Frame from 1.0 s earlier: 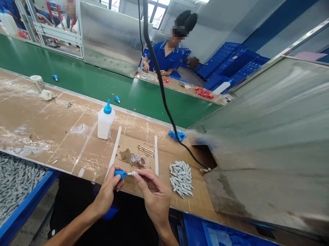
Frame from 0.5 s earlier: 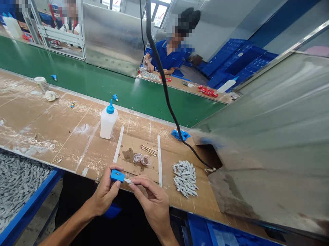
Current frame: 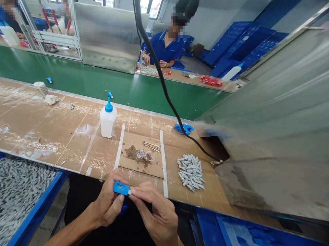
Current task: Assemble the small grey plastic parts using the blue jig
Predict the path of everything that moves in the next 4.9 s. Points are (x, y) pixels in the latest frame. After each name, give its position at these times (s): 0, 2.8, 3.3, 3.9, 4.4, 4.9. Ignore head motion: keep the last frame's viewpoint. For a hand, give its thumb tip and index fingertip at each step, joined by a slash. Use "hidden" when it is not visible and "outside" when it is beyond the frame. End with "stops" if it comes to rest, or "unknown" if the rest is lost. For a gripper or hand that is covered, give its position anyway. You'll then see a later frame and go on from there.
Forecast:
blue plastic housing: (121, 188) (143, 98) stops
blue plastic housing: hidden hidden hidden (151, 188) (132, 188) (141, 191)

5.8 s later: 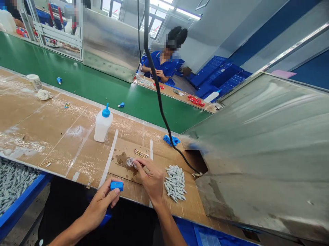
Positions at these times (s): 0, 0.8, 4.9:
blue plastic housing: (117, 186) (117, 183) (152, 111)
small grey plastic part: (133, 162) (126, 184) hidden
right hand: (137, 162)/(134, 160) (130, 185)/(129, 183) unknown

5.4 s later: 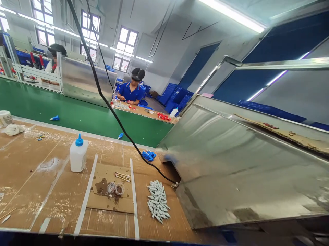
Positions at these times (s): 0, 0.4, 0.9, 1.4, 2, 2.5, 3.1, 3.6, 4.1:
blue plastic housing: hidden hidden (99, 234) (101, 244) (102, 237) (96, 231) (97, 219) (96, 219) (90, 238)
small grey plastic part: hidden hidden hidden (150, 190) (134, 193) (110, 188) (113, 208) (103, 218) (97, 238)

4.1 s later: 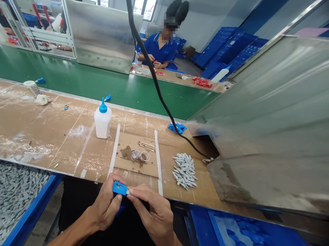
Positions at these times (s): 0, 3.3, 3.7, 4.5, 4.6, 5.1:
blue plastic housing: (120, 189) (151, 98) stops
blue plastic housing: hidden hidden (179, 211) (136, 192) (138, 190) (130, 180)
small grey plastic part: hidden hidden hidden (187, 167) (184, 166) (157, 157)
right hand: (132, 196)/(128, 193) outside (184, 221)/(186, 219) (187, 171)/(185, 166) (187, 170)/(184, 164) (161, 159)/(159, 155)

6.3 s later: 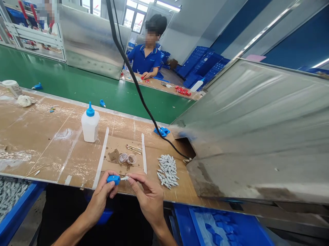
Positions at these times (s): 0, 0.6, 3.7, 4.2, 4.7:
blue plastic housing: (114, 180) (110, 187) (135, 102) stops
small grey plastic part: (125, 178) (118, 190) hidden hidden hidden
left hand: (114, 179)/(117, 178) (110, 189)/(112, 185) unknown
right hand: (129, 180)/(127, 177) (120, 193)/(117, 191) unknown

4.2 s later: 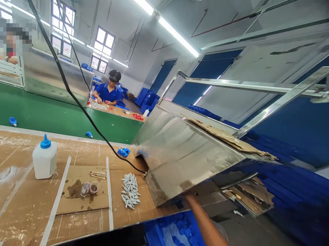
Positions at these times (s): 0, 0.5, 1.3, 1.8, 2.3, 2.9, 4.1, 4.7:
blue plastic housing: hidden (139, 221) (89, 235) (80, 234) (78, 236) (70, 225) (63, 220) (62, 222)
small grey plastic part: hidden hidden hidden (124, 192) (123, 192) (99, 188) (82, 211) (74, 220)

